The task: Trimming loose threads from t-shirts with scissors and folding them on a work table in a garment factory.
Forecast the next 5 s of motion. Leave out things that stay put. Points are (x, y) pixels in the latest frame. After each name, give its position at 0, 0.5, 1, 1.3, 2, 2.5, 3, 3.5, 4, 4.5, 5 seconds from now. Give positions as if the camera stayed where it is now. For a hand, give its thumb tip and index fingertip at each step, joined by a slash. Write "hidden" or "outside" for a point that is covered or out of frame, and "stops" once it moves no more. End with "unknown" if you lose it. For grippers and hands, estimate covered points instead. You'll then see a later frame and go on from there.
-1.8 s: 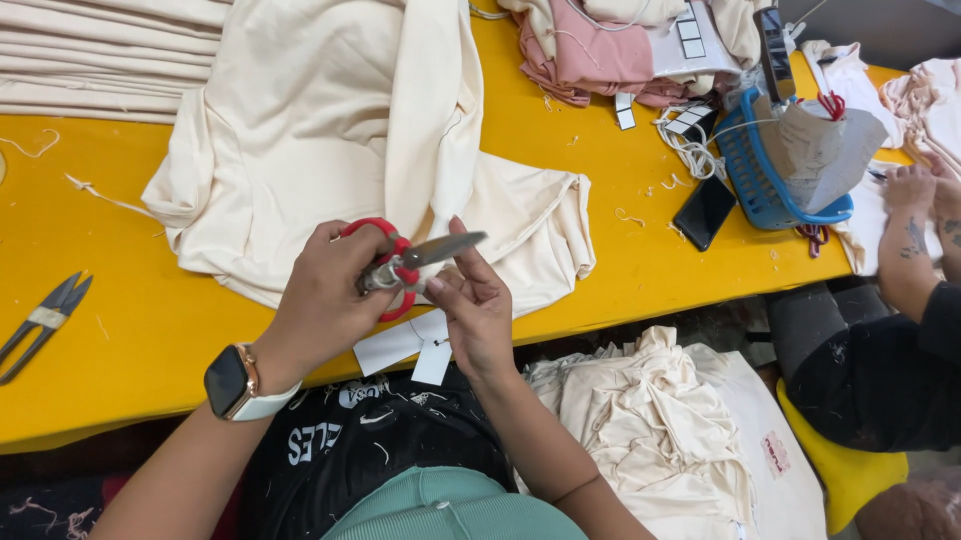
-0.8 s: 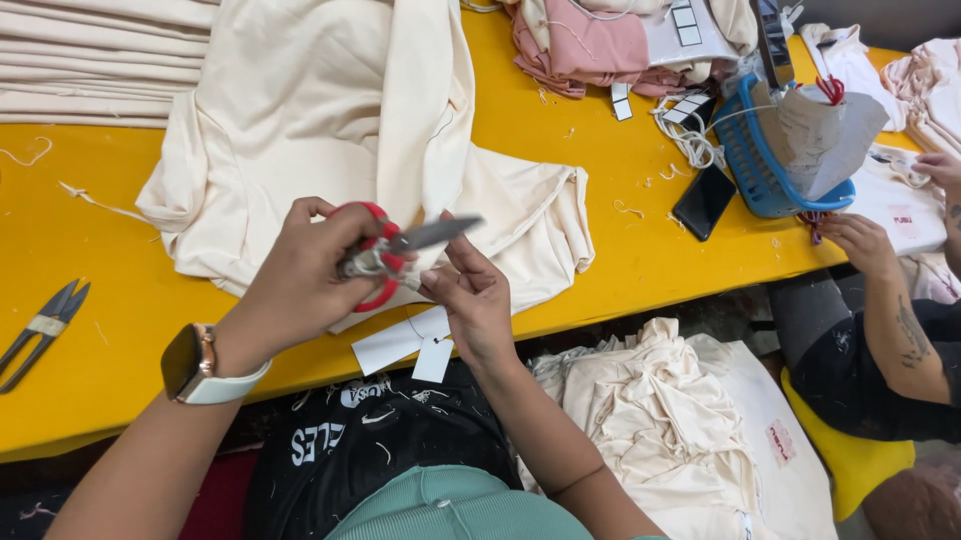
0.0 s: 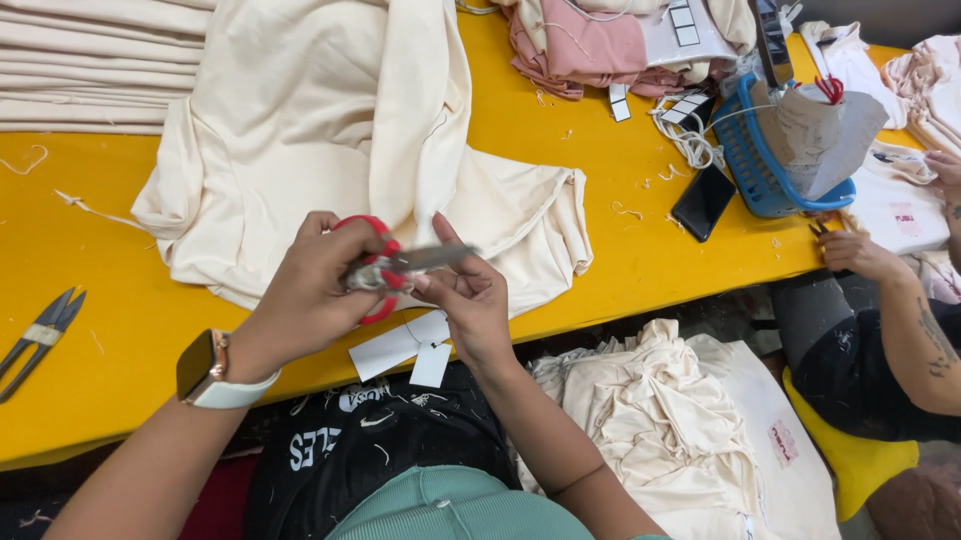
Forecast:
red-handled scissors: (390, 268) (389, 255) (387, 272) (293, 267) (352, 303) (341, 290) (332, 243) (311, 246) (339, 294) (358, 259) (391, 276)
cream t-shirt: (353, 165) (351, 165) (347, 167) (347, 168) (344, 165) (341, 167) (338, 165) (341, 164) (339, 163) stops
left hand: (382, 290)/(384, 263) (394, 286)/(383, 258) (401, 286)/(377, 276) (357, 287)/(325, 265) (323, 339)/(331, 289) (342, 328)/(331, 293) (387, 270)/(363, 241) (332, 279)/(311, 246) (291, 328)/(316, 284) (390, 283)/(377, 261) (385, 282)/(382, 276)
right hand: (421, 283)/(440, 231) (438, 268)/(440, 243) (413, 290)/(429, 237) (427, 288)/(442, 233) (426, 284)/(443, 228) (418, 282)/(438, 228) (417, 286)/(433, 231) (416, 285)/(434, 230) (416, 290)/(431, 238) (412, 281)/(431, 229) (405, 284)/(420, 235)

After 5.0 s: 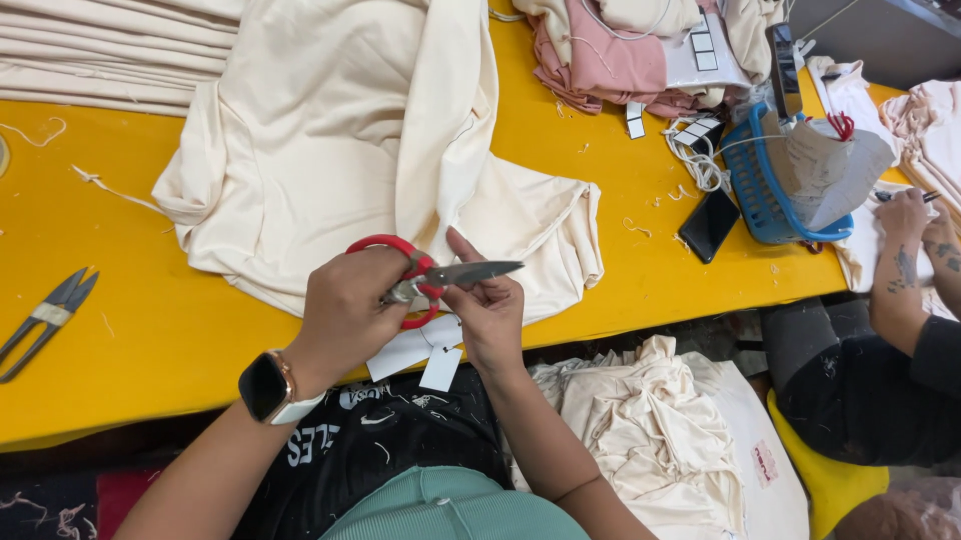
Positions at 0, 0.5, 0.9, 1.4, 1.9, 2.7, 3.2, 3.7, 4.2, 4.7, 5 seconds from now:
red-handled scissors: (423, 279) (396, 249) (400, 254) (351, 245) (383, 314) (392, 315) (400, 313) (368, 276) (386, 269) (355, 306) (350, 314)
left hand: (416, 284)/(416, 278) (413, 274)/(408, 258) (413, 277)/(407, 262) (399, 262)/(379, 251) (363, 357)/(366, 315) (370, 362)/(378, 327) (376, 363)/(384, 329) (394, 316)/(390, 283) (426, 304)/(408, 279) (392, 343)/(379, 317) (377, 356)/(371, 336)
right hand: (431, 286)/(449, 239) (433, 287)/(451, 239) (435, 291)/(450, 243) (443, 291)/(459, 245) (453, 282)/(474, 227) (439, 282)/(467, 229) (442, 283)/(470, 231) (450, 276)/(468, 233) (452, 274)/(468, 215) (442, 266)/(451, 208) (438, 269)/(459, 212)

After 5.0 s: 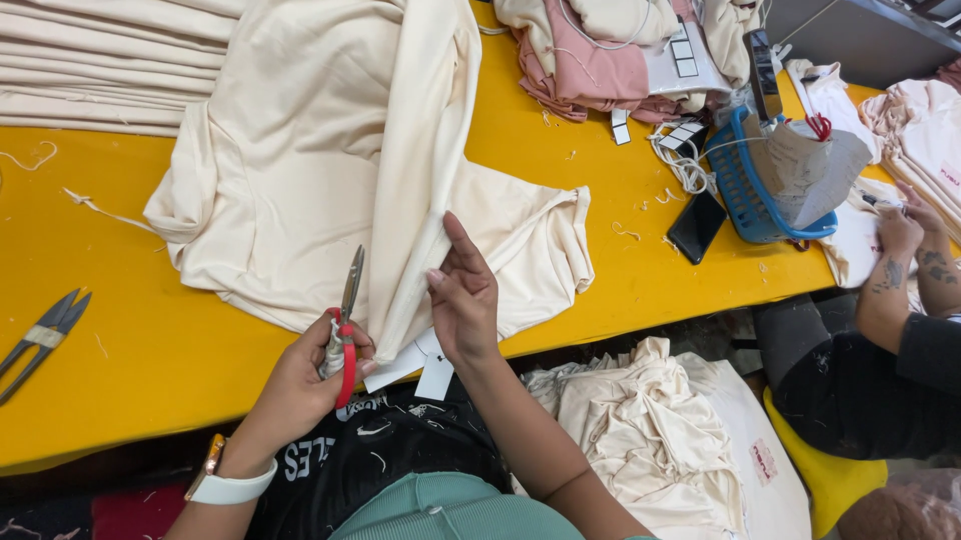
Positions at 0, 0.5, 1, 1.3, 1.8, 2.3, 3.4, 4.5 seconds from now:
red-handled scissors: (344, 324) (383, 332) (399, 328) (400, 329) (412, 323) (411, 321) (350, 300) (390, 323)
left hand: (372, 365)/(366, 346) (380, 364)/(366, 346) (386, 366)/(381, 336) (385, 370)/(382, 346) (397, 370)/(399, 330) (398, 371)/(398, 329) (393, 328)/(371, 309) (386, 358)/(373, 334)
right hand: (430, 277)/(449, 221) (443, 294)/(467, 246) (443, 297)/(472, 242) (444, 296)/(470, 246) (449, 295)/(479, 245) (450, 291)/(474, 242) (420, 285)/(424, 235) (427, 292)/(458, 231)

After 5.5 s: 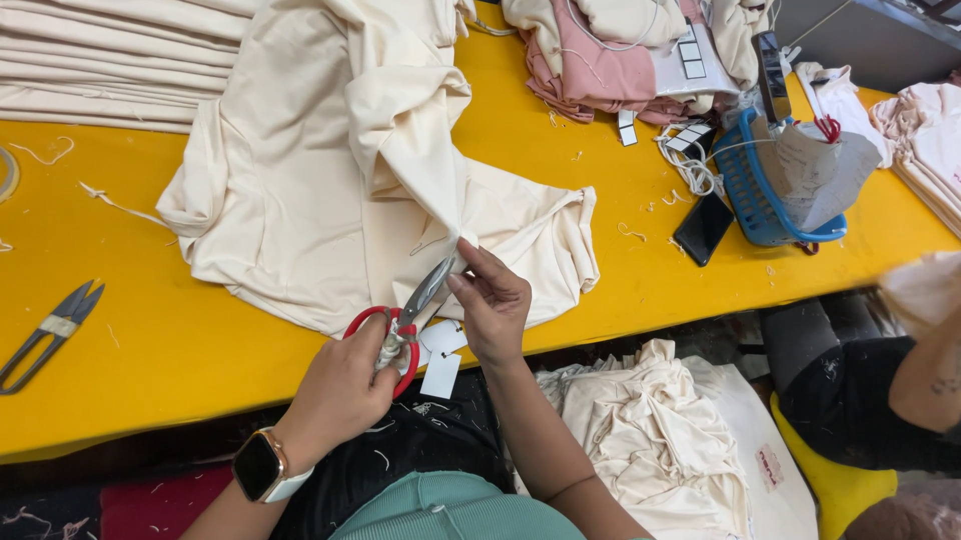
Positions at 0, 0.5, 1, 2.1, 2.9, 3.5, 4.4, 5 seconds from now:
red-handled scissors: (402, 322) (405, 320) (413, 312) (416, 316) (423, 310) stops
cream t-shirt: (366, 177) (365, 178) (365, 184) (365, 190) (365, 192) (364, 194) (361, 198) (360, 200)
left hand: (392, 363)/(390, 340) (395, 358)/(391, 344) (399, 362)/(405, 326) (406, 360)/(403, 326) (410, 360)/(413, 323) (409, 361)/(412, 323) (406, 357)/(413, 323) (411, 353)/(418, 320)
right hand: (450, 283)/(467, 244) (452, 284)/(467, 246) (450, 288)/(476, 236) (456, 283)/(483, 233) (458, 286)/(486, 232) (457, 285)/(485, 233) (447, 288)/(480, 228) (438, 297)/(477, 230)

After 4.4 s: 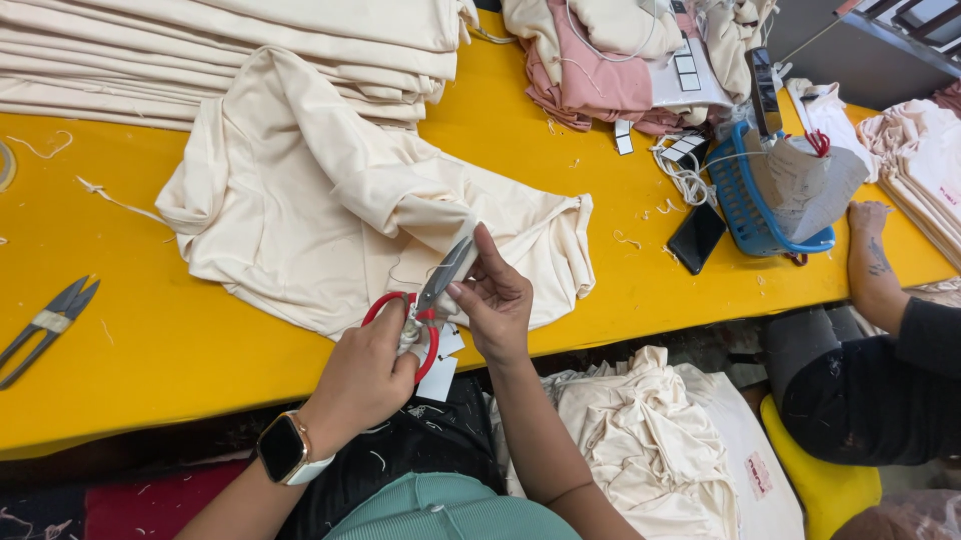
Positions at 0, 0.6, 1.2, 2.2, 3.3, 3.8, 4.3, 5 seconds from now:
red-handled scissors: (419, 309) (420, 304) (420, 305) (386, 293) (402, 321) (400, 321) (410, 312) (404, 323)
left hand: (403, 357)/(411, 323) (409, 353)/(416, 320) (410, 357)/(412, 320) (405, 335)/(388, 299) (386, 365)/(385, 325) (385, 365)/(385, 336) (395, 362)/(400, 317) (391, 368)/(388, 336)
right hand: (446, 288)/(480, 229) (437, 297)/(477, 231) (432, 304)/(472, 237) (442, 293)/(446, 247) (439, 292)/(467, 238) (437, 292)/(469, 237) (436, 295)/(470, 235) (444, 287)/(467, 234)

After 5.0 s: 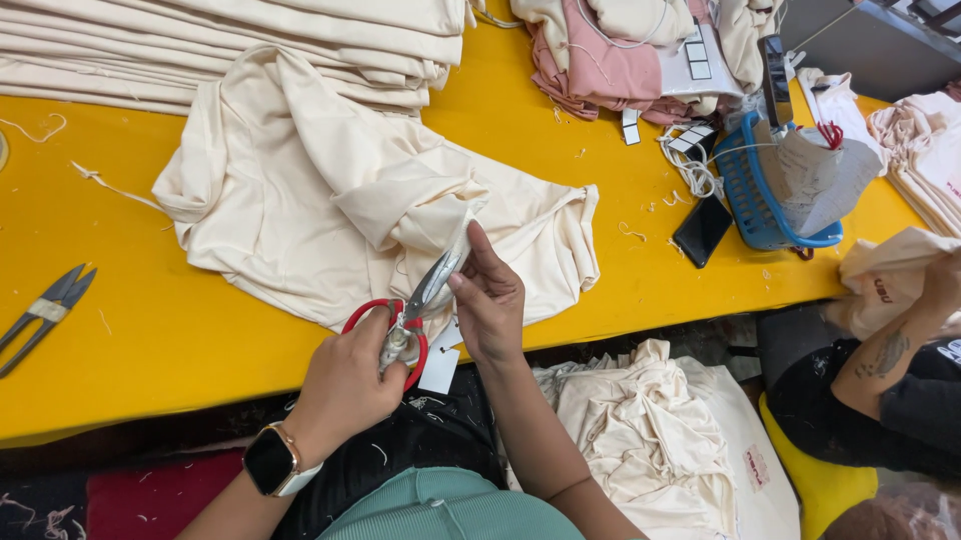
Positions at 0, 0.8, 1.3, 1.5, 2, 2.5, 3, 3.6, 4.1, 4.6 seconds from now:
red-handled scissors: (407, 316) (407, 313) (414, 312) (418, 307) (422, 301) (408, 300) (393, 321) (412, 308) (409, 311) (416, 303)
left hand: (393, 362)/(390, 330) (393, 362)/(399, 321) (404, 364)/(406, 322) (407, 359)/(410, 319) (415, 350)/(417, 309) (407, 350)/(403, 313) (371, 363)/(375, 331) (395, 357)/(396, 316) (392, 360)/(400, 323) (402, 352)/(409, 310)

